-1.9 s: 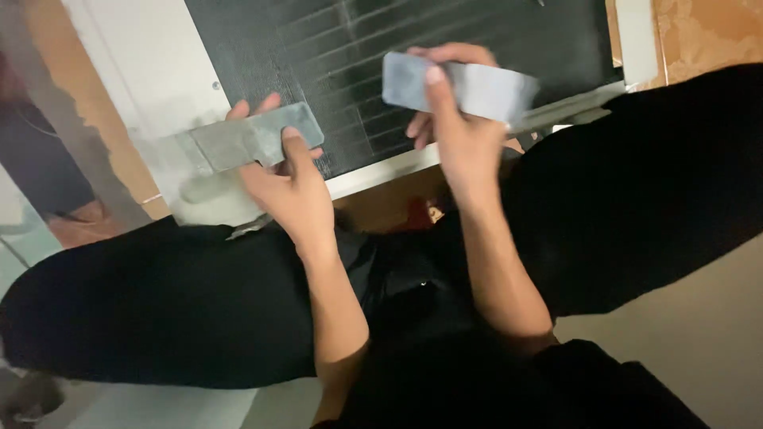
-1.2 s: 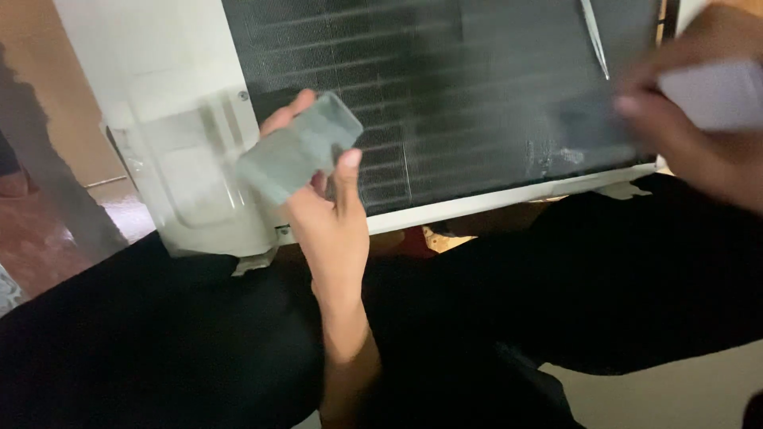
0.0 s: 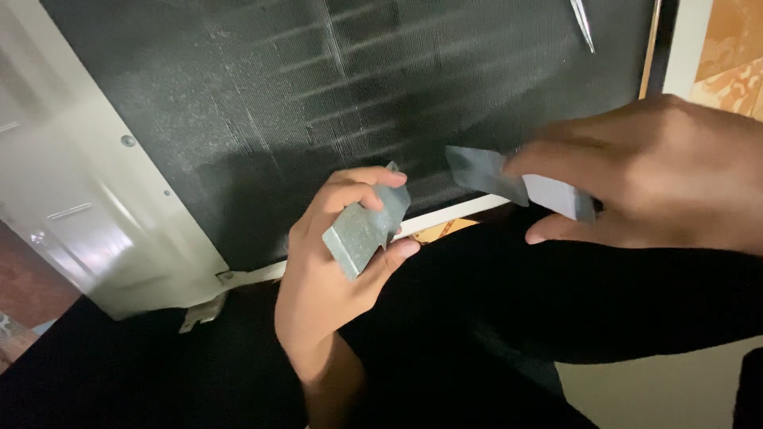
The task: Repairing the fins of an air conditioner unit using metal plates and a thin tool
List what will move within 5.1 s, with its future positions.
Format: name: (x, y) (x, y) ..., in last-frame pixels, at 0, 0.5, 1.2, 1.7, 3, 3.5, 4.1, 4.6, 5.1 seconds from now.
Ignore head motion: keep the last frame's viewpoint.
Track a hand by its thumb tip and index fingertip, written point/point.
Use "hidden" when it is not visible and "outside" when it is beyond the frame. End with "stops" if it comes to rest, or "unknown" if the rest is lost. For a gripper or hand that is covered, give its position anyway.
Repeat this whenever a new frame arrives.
short galvanized metal plate: (368, 223) (385, 220) (395, 228) (443, 240) (284, 214) (301, 215) (307, 220) (315, 226) (321, 226)
long metal plate with white patch: (521, 184) (521, 180) (515, 183) (500, 193) (468, 194) (461, 194) (464, 192) (463, 189) (463, 184)
left hand: (418, 246)/(378, 208) (430, 248)/(401, 204) (442, 254)/(422, 199) (478, 237)/(463, 175) (333, 212)/(228, 201) (330, 206)/(251, 207) (336, 204)/(260, 219) (338, 222)/(285, 230) (341, 229)/(296, 230)
right hand: (552, 242)/(521, 175) (555, 212)/(518, 140) (540, 210)/(509, 150) (525, 202)/(523, 174) (483, 235)/(469, 155) (476, 245)/(464, 158) (482, 243)/(466, 153) (479, 230)/(464, 143) (482, 200)/(469, 134)

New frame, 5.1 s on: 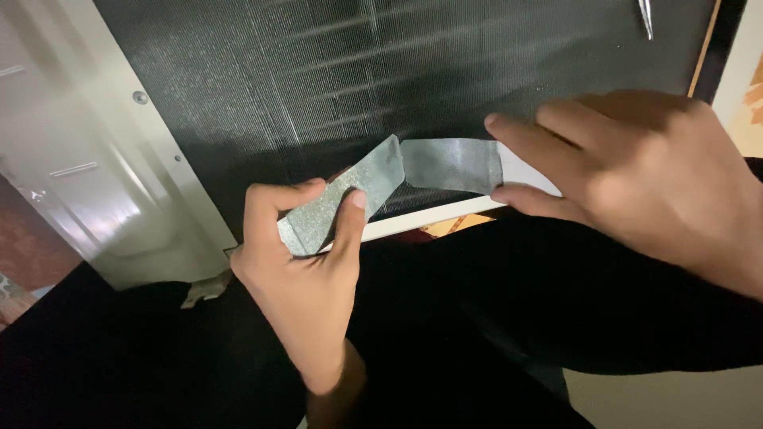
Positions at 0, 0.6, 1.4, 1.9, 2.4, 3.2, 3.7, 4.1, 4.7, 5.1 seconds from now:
short galvanized metal plate: (341, 198) (343, 198) (328, 198) (285, 216) (308, 205) (307, 203) (310, 204) (309, 202) (308, 199) (324, 212)
left hand: (362, 204)/(315, 199) (363, 200)/(323, 198) (341, 197)/(301, 194) (296, 214)/(251, 214) (316, 204)/(275, 199) (315, 198)/(273, 196) (321, 201)/(277, 195) (317, 200)/(276, 193) (313, 198)/(271, 195) (335, 210)/(301, 213)
right hand: (511, 185)/(504, 114) (505, 179)/(504, 112) (511, 184)/(518, 121) (516, 187)/(523, 124) (507, 202)/(508, 130) (511, 197)/(512, 126) (513, 196)/(514, 123) (513, 194)/(516, 120) (517, 199)/(519, 124) (515, 201)/(514, 118)

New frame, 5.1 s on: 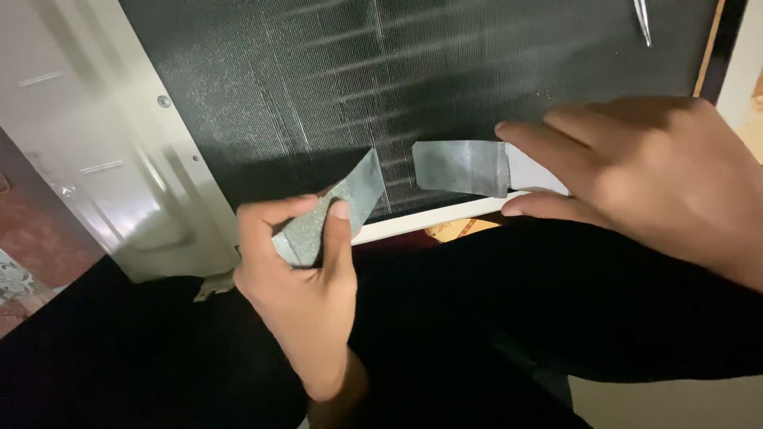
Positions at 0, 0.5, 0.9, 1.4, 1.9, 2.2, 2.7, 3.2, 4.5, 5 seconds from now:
short galvanized metal plate: (329, 211) (337, 216) (339, 221) (337, 218) (337, 217) (362, 224) (370, 229) (387, 240) (391, 248) (265, 275)
long metal plate with white patch: (502, 168) (505, 169) (505, 169) (505, 171) (502, 173) (500, 172) (502, 171) (497, 171) (497, 170) (559, 146)
left hand: (340, 210)/(306, 212) (346, 219)/(314, 207) (346, 223)/(311, 208) (342, 222)/(306, 202) (342, 221)/(306, 204) (374, 227)/(353, 212) (392, 236)/(365, 213) (404, 256)/(377, 202) (387, 274)/(382, 213) (300, 288)/(250, 258)
right hand: (518, 203)/(517, 121) (522, 202)/(519, 119) (521, 205)/(518, 121) (519, 205)/(522, 122) (517, 207)/(518, 122) (516, 204)/(518, 123) (516, 206)/(517, 125) (513, 208)/(511, 123) (513, 202)/(512, 116) (587, 180)/(586, 113)

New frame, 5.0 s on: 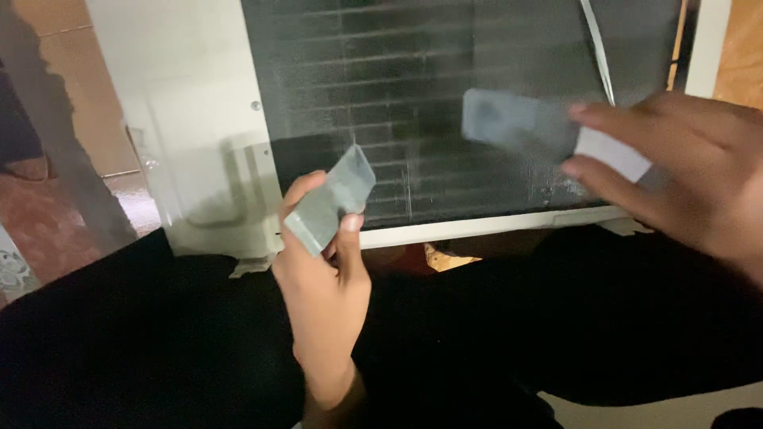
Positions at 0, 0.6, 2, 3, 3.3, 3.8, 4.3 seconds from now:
short galvanized metal plate: (330, 200) (253, 293) (320, 170) (349, 130) (345, 130) (329, 125) (329, 130)
long metal plate with white patch: (563, 135) outside (465, 167) (450, 182) (445, 184) (441, 176) (438, 180)
left hand: (355, 217)/(322, 184) (283, 310)/(233, 275) (319, 185)/(293, 154) (363, 159)/(342, 136) (364, 161)/(341, 134) (348, 151)/(349, 147) (342, 153)/(353, 166)
right hand: (585, 164)/(583, 107) outside (445, 176)/(438, 157) (413, 211)/(427, 146) (407, 214)/(415, 149) (410, 207)/(413, 141) (406, 209)/(408, 151)

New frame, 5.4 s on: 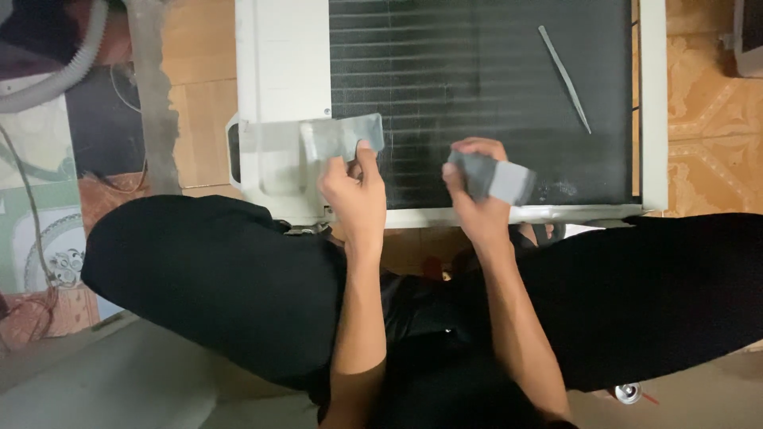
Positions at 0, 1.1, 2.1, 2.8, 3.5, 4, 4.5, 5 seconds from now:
short galvanized metal plate: (342, 137) (379, 132) (382, 122) (381, 130) (361, 133) (383, 133) (386, 141) (400, 143)
long metal plate with white patch: (491, 178) (493, 169) (501, 161) (507, 161) (499, 167) (508, 168) (509, 161) (501, 158)
left hand: (360, 145)/(369, 170) (408, 143)/(361, 113) (407, 145)/(364, 108) (420, 146)/(352, 105) (409, 145)/(348, 111) (413, 150)/(378, 110) (413, 162)/(391, 126) (430, 168)/(404, 121)
right hand: (448, 161)/(461, 153) (485, 156)/(490, 127) (492, 153)/(505, 123) (499, 156)/(508, 120) (492, 159)/(511, 117) (486, 147)/(506, 116) (495, 146)/(508, 113) (487, 145)/(494, 116)

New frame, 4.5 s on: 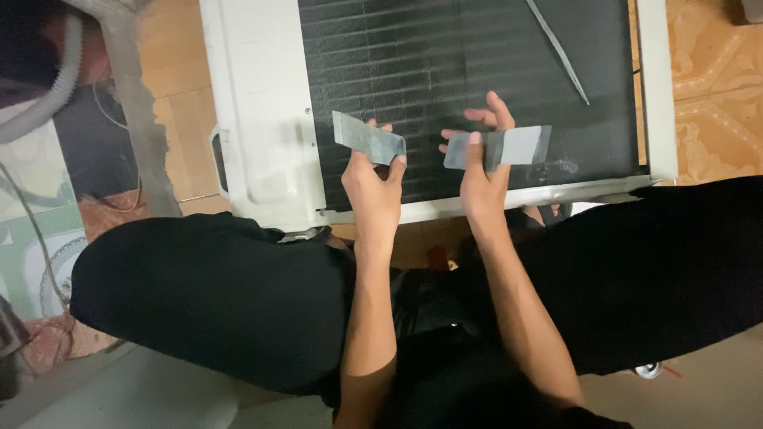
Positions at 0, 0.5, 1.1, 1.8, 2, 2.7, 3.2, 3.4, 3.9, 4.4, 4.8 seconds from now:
short galvanized metal plate: (368, 138) (382, 139) (401, 150) (409, 151) (380, 148) (362, 84) stops
long metal plate with white patch: (497, 148) (489, 145) (510, 140) (475, 140) (477, 105) (529, 40) (530, 42) (529, 42) (526, 41) stops
left hand: (399, 157)/(372, 122) (416, 162)/(384, 116) (424, 165)/(402, 132) (410, 162)/(407, 150) (398, 153)/(398, 137) (387, 82)/(384, 61) stops
right hand: (480, 133)/(492, 98) (473, 133)/(478, 101) (491, 131)/(495, 101) (454, 149)/(452, 146) (450, 133)/(455, 127) (508, 26)/(497, 31) (515, 27)/(495, 33) (514, 28)/(492, 36) (510, 31)/(490, 33) (509, 31)/(485, 35) (505, 31)/(481, 36)

